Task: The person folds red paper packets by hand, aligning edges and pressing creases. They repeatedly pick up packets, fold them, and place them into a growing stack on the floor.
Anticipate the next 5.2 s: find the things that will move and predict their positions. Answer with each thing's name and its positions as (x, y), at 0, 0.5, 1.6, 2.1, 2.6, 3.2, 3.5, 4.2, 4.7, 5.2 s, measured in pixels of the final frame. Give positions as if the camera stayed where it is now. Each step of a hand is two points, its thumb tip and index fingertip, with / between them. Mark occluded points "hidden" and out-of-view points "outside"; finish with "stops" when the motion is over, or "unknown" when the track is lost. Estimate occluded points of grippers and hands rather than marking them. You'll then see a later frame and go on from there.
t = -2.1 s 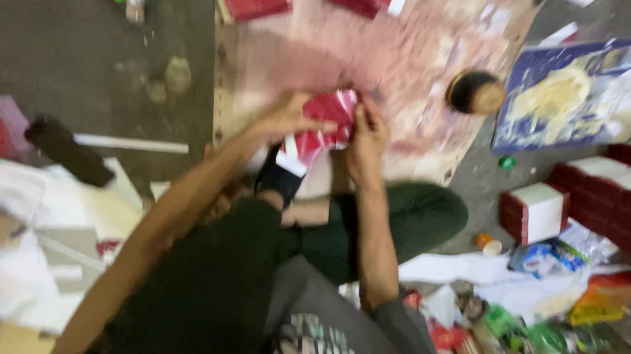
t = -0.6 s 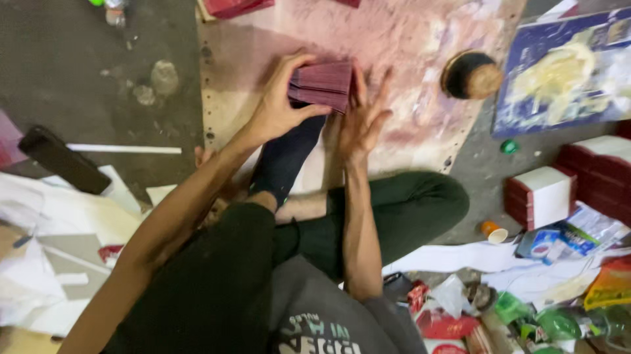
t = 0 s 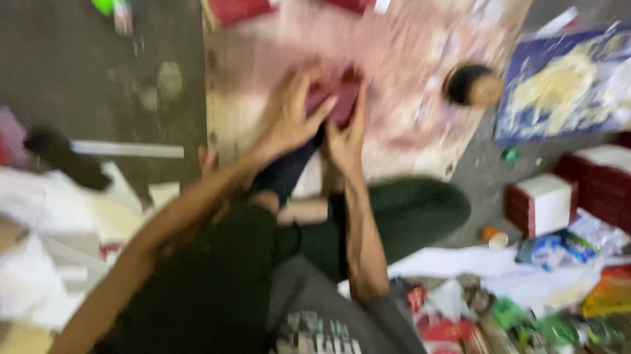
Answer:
stack of red paper packets: (332, 101) (339, 146) (327, 92) (331, 101) (330, 97) (330, 101) (329, 96) (329, 93) (329, 96) (329, 103)
left hand: (326, 99)/(323, 79) (340, 171)/(333, 139) (328, 121)/(323, 79) (322, 99)/(324, 80) (327, 90)/(324, 81) (327, 97)/(323, 80) (328, 97)/(321, 78) (335, 95)/(322, 79) (331, 91)/(321, 80) (324, 82)/(321, 76)
right hand: (330, 109)/(367, 76) (390, 118)/(353, 136) (335, 109)/(371, 82) (327, 115)/(370, 80) (334, 117)/(347, 96) (325, 124)/(368, 92) (329, 130)/(342, 106) (338, 125)/(340, 105) (334, 124)/(358, 103) (321, 125)/(347, 92)

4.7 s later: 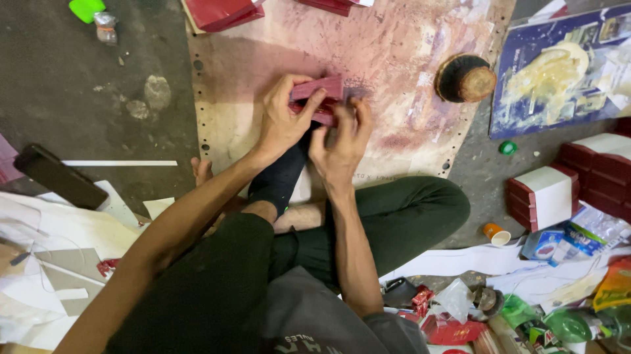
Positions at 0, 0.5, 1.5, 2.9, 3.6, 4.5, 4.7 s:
stack of red paper packets: (318, 97) (319, 104) (316, 105) outside outside stops
white paper strip: (454, 260) (454, 260) (454, 260) (454, 260) (454, 260) (452, 270) (475, 288)
left hand: (320, 92)/(309, 82) (312, 83)/(309, 78) (313, 100)/(297, 65) (203, 5)/outside (172, 8)/outside (294, 141)/(293, 138) (311, 160)/(316, 141)
right hand: (326, 126)/(348, 102) (313, 127)/(336, 92) (337, 114)/(363, 85) outside (280, 67)/(298, 28) (446, 279)/(447, 275) (470, 293)/(471, 277)

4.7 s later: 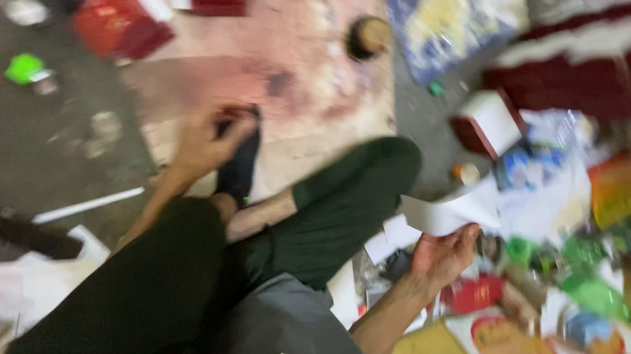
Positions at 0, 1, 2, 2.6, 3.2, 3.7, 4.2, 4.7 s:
stack of red paper packets: (116, 24) (116, 24) (116, 24) (116, 24) (161, 35) (181, 53) (175, 49) (249, 67)
stack of red paper packets: (212, 6) (212, 6) (212, 6) outside outside (209, 4) outside outside
white paper strip: (452, 211) (274, 114) (247, 79) stops
left hand: (252, 132)/(250, 115) (287, 54)/(277, 1) (247, 19)/outside (188, 30)/outside (162, 63)/(144, 10) (204, 90)/(147, 16) (194, 85)/(154, 18) (243, 91)/(230, 35)
right hand: (457, 227)/(454, 213) (283, 174)/(302, 142) outside outside (224, 11)/outside (224, 31)/outside (217, 31)/outside (290, 7)/outside

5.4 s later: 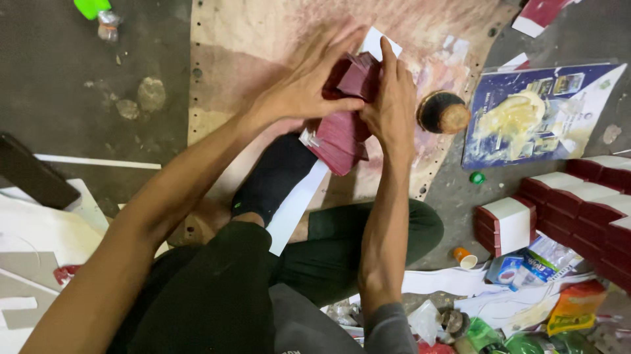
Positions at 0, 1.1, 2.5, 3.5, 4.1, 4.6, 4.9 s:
stack of red paper packets: (338, 140) (350, 106) stops
left hand: (353, 111)/(356, 35) (364, 65)/(368, 39) (343, 81)/(349, 54) unknown
right hand: (360, 103)/(387, 39) (329, 132)/(385, 105) (329, 156)/(368, 137) (377, 94)/(426, 76) (362, 91)/(403, 62) (353, 81)/(404, 53) (318, 116)/(376, 84)

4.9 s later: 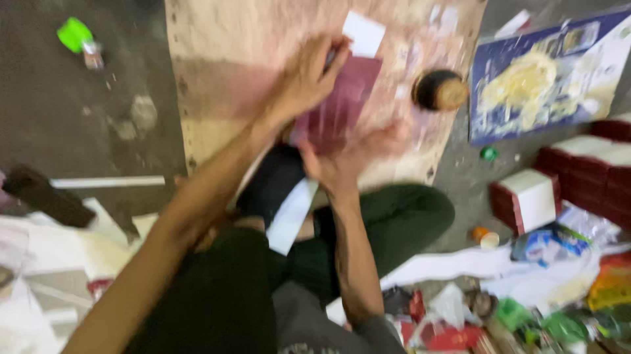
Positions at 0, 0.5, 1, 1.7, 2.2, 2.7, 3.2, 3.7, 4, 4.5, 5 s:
stack of red paper packets: (337, 102) (337, 104) (342, 101) (342, 104) (340, 104) (337, 107) (325, 116) (331, 124) (326, 122) stops
left hand: (346, 52)/(343, 41) (343, 58)/(337, 41) (321, 89)/(323, 52) (329, 81)/(327, 48) (345, 59)/(339, 24) (344, 58)/(347, 49) (335, 74)/(335, 72) (325, 90)/(328, 76) (315, 124)/(312, 75) (297, 157)/(314, 80) (303, 155)/(314, 76)
right hand: (303, 112)/(359, 71) (316, 151)/(357, 108) (318, 155)/(378, 121) (315, 155)/(371, 131) (368, 87)/(409, 55) (374, 88)/(409, 54) (315, 125)/(367, 89) (372, 136)/(383, 96) (358, 131)/(372, 93) (322, 162)/(351, 98) (319, 155)/(362, 96)

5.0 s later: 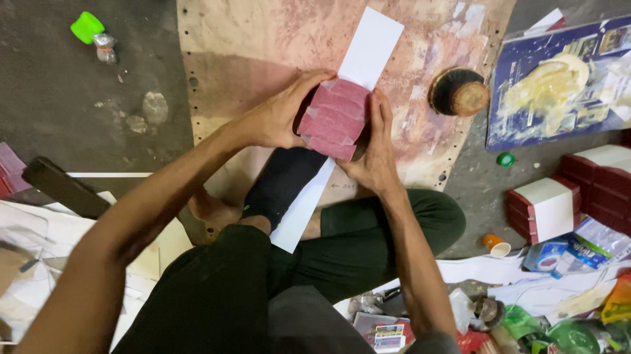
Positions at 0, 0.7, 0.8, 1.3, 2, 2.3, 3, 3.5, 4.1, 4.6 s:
stack of red paper packets: (335, 119) (342, 116) (343, 117) (344, 111) (345, 108) (346, 105) (346, 99) (349, 108) (342, 122) (334, 123)
left hand: (314, 154)/(328, 73) (321, 98)/(327, 68) (323, 93)/(327, 66) (321, 81)/(336, 59) (346, 72)/(349, 51) (332, 83)/(340, 53) (345, 70)/(348, 56) (350, 63)/(355, 50) (341, 82)/(346, 81) (304, 181)/(331, 88)
right hand: (330, 154)/(377, 96) (387, 135)/(394, 92) (387, 129)/(396, 88) (322, 161)/(371, 136) (367, 126)/(410, 90) (373, 163)/(404, 130) (311, 123)/(360, 75) (365, 115)/(418, 75) (387, 129)/(387, 89) (330, 145)/(370, 94)

